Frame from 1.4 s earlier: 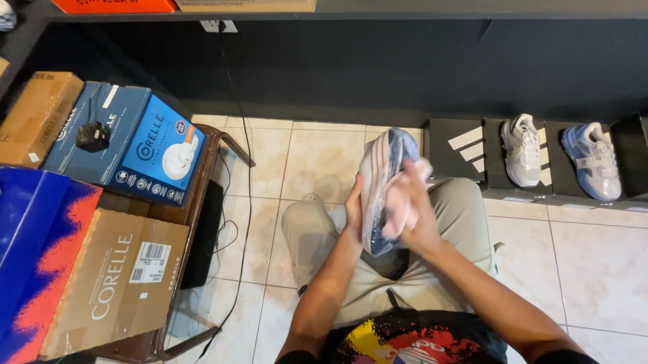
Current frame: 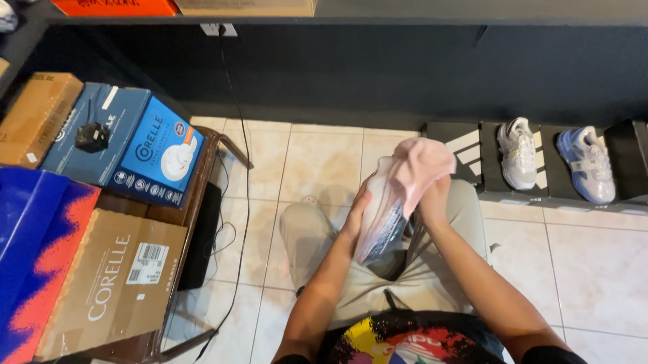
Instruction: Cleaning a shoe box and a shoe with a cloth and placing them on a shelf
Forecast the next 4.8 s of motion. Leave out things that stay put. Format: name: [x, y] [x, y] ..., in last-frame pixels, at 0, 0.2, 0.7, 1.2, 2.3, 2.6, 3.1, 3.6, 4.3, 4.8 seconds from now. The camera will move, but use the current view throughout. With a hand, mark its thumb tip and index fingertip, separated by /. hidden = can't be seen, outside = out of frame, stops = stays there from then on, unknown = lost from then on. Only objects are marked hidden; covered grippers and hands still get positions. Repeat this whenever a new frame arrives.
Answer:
white and pink plastic-wrapped sneaker: [386, 209] [390, 198] [385, 183] [400, 199] [388, 190] [394, 193] [378, 187] [391, 198] [404, 180] [392, 187]
pink cloth: [422, 169] [427, 183] [421, 205] [416, 162] [423, 200] [427, 199] [435, 215] [387, 175] [442, 171] [396, 212]
left hand: [374, 190]/[380, 170] [383, 181]/[381, 162] [363, 162]/[383, 162] [390, 190]/[385, 176] [371, 186]/[375, 172] [381, 186]/[381, 171] [367, 183]/[375, 173] [374, 190]/[391, 185] [374, 174]/[372, 156] [401, 174]/[404, 183]
right hand: [403, 180]/[406, 166] [403, 201]/[406, 187] [416, 212]/[416, 197] [406, 177]/[418, 150] [431, 186]/[409, 188] [401, 214]/[413, 187] [439, 211]/[442, 195] [395, 175]/[403, 167] [413, 198]/[436, 175] [413, 220]/[417, 212]

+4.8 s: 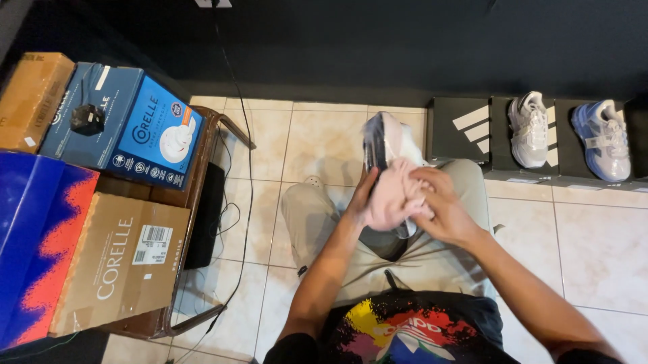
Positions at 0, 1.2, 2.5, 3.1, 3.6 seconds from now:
white and pink plastic-wrapped sneaker: [391, 170] [392, 171] [397, 178] [406, 177] [391, 165]
pink cloth: [395, 196] [400, 206] [406, 173] [392, 205] [388, 213]
left hand: [401, 156]/[403, 166] [364, 163]/[401, 174] [373, 165]/[392, 167] [380, 161]/[412, 171] [369, 146]/[373, 150]
right hand: [412, 204]/[417, 196] [391, 210]/[379, 198] [422, 177]/[415, 158] [386, 208]/[393, 209] [392, 221]/[380, 211]

